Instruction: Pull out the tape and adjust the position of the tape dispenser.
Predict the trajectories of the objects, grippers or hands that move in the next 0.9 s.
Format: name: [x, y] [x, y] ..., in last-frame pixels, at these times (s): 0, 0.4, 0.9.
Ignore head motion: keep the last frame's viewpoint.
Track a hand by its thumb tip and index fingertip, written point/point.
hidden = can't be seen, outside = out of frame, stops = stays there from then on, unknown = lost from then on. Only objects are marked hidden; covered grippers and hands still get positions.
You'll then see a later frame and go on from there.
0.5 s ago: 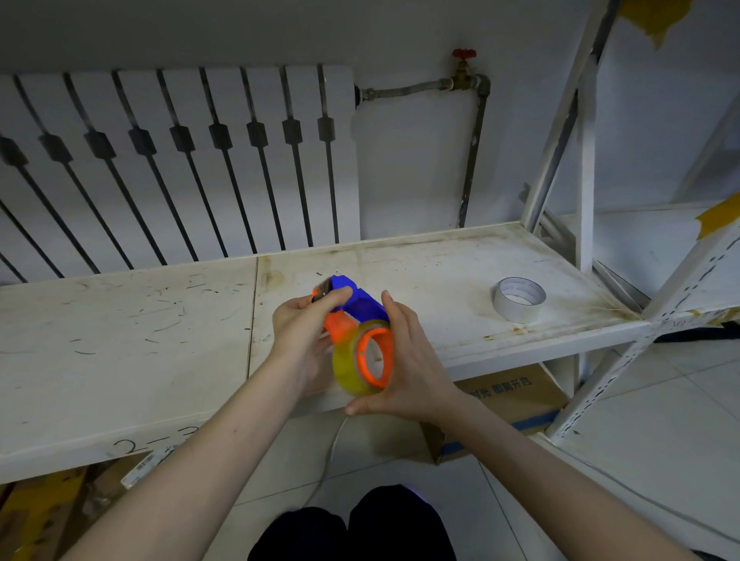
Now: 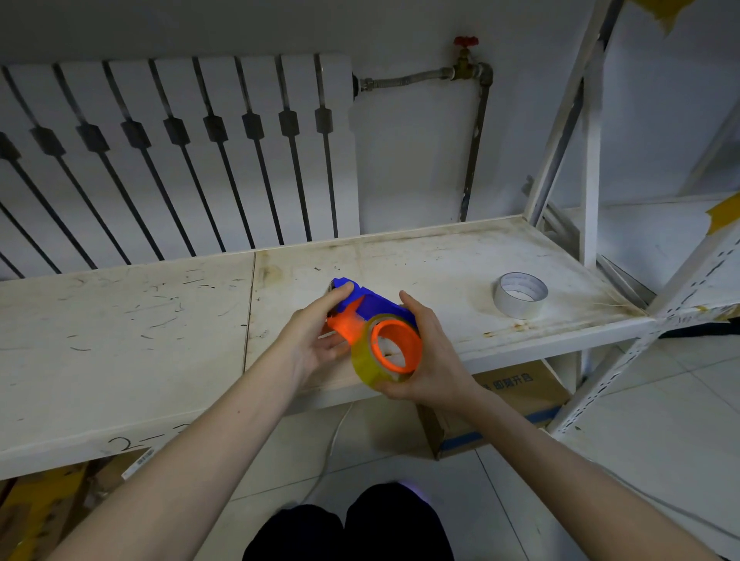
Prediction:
blue and orange tape dispenser with yellowish tape roll: [375, 331] [392, 323] [446, 293]
left hand: [359, 288]/[351, 301] [381, 281]/[366, 292] [384, 281]/[369, 296]
right hand: [371, 381]/[397, 295] [383, 372]/[424, 286] [429, 307]/[475, 264]

